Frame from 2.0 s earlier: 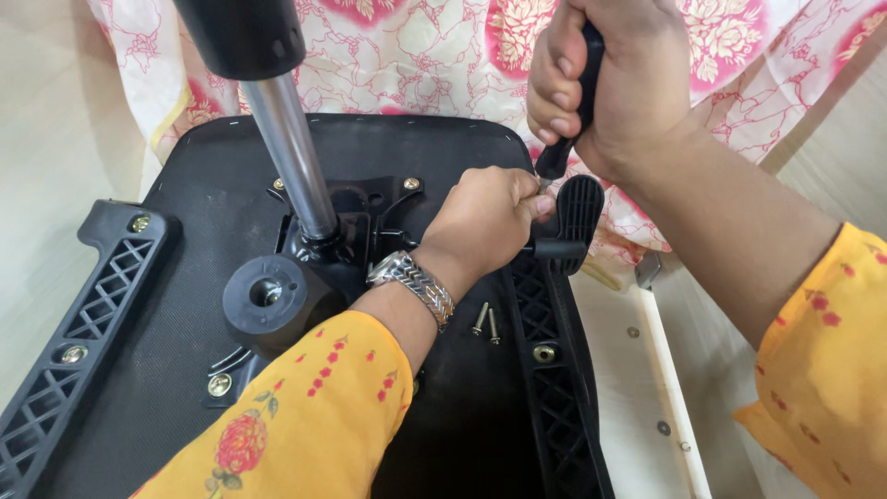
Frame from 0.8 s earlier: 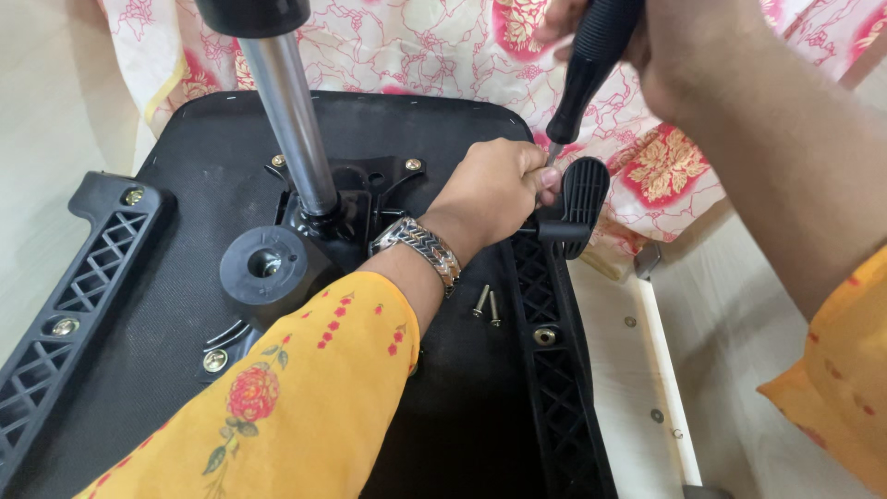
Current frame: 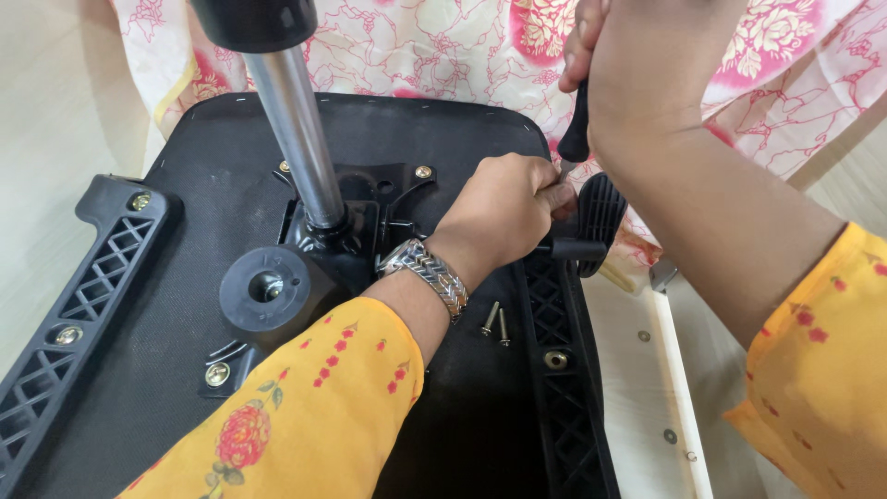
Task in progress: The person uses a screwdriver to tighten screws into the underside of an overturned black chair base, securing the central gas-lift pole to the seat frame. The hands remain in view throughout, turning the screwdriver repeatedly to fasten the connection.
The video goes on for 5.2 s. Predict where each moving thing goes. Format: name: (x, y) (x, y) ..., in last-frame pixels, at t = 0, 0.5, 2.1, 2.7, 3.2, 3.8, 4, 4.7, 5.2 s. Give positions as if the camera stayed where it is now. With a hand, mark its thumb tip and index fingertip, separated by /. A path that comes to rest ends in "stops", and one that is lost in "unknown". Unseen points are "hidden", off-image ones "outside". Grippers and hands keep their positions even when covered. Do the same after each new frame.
black-handled screwdriver: (577, 136) (566, 140) (588, 134) (586, 132) (585, 132) (575, 147) (569, 157) (584, 131) (575, 137)
right hand: outside/(615, 6) outside unknown

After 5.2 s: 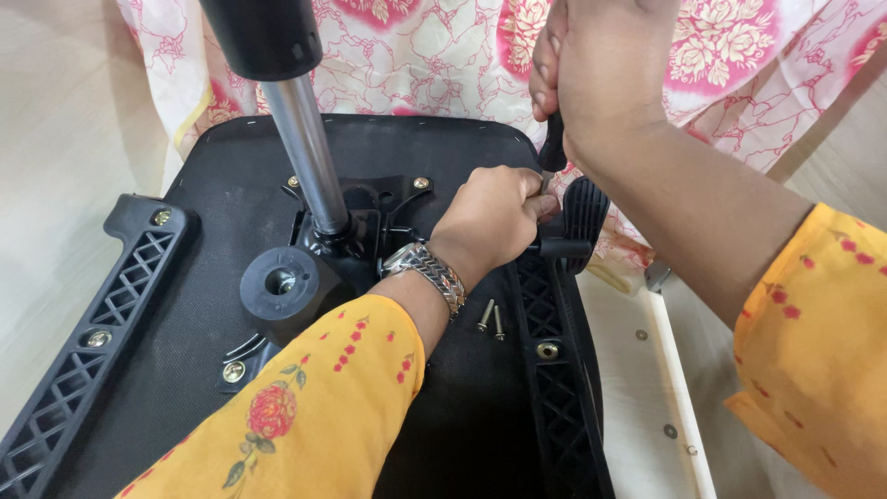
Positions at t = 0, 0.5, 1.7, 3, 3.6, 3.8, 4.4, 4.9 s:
black-handled screwdriver: (553, 144) (567, 133) (575, 147) (552, 148) (571, 142) (577, 137) (561, 133) (568, 136)
right hand: outside/(577, 45) outside/(588, 19) outside/(621, 6) outside/(574, 39) outside/(606, 29) outside/(630, 48) (550, 24)/(536, 44) outside/(626, 50)

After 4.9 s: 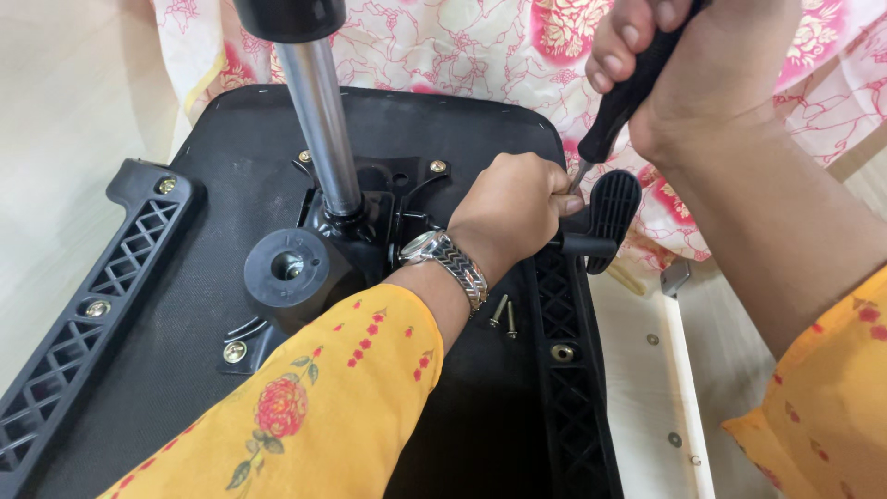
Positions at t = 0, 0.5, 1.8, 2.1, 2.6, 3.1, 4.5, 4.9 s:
black-handled screwdriver: (604, 128) (599, 132) (606, 132) (614, 117) (612, 131) (588, 115) (596, 134) (597, 123)
right hand: outside/(683, 35) outside/(711, 46) outside/(712, 31) outside/(667, 2) outside/(668, 25) outside/(618, 13) outside/(664, 48) outside

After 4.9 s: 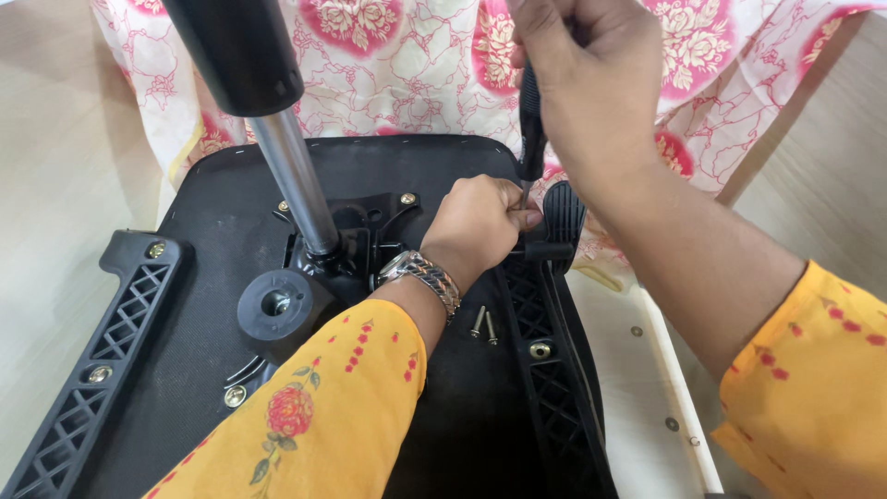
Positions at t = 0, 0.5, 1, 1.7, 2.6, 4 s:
black-handled screwdriver: (532, 146) (524, 152) (534, 165) (530, 155) (523, 167) (538, 153)
right hand: outside/(511, 42) outside/(525, 74) (554, 1)/(588, 80) outside/(531, 78) (520, 29)/(569, 79) (555, 2)/(565, 71)

